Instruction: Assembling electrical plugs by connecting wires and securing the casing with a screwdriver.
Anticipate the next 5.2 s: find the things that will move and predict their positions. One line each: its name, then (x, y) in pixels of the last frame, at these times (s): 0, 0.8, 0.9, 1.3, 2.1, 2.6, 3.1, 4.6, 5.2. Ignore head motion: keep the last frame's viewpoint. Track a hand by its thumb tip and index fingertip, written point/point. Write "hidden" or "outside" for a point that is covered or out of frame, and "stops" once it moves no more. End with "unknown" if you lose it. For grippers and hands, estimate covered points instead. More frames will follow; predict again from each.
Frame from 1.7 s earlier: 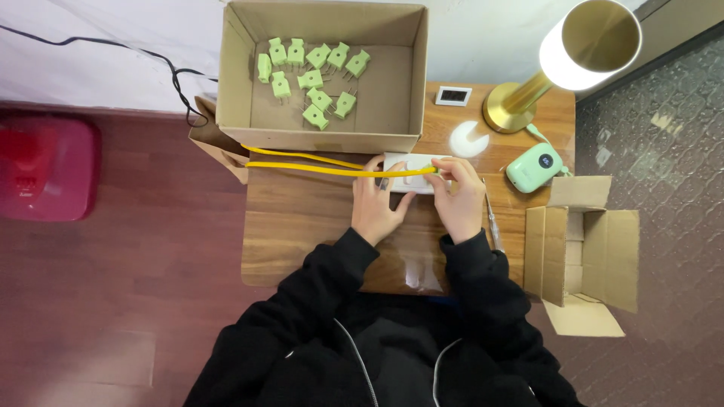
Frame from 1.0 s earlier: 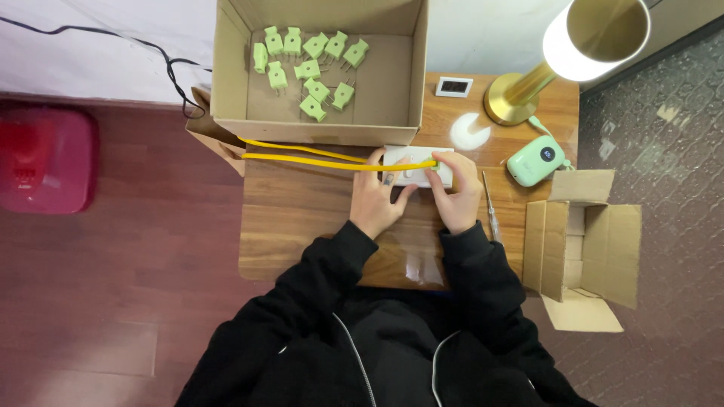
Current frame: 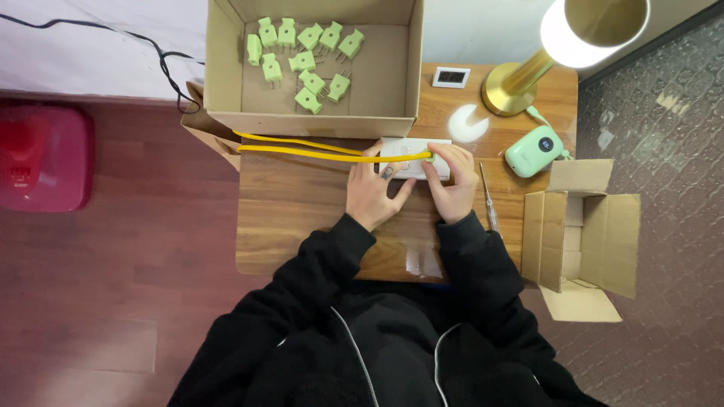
left hand: (415, 180)/(400, 166) (413, 183)/(395, 153) stops

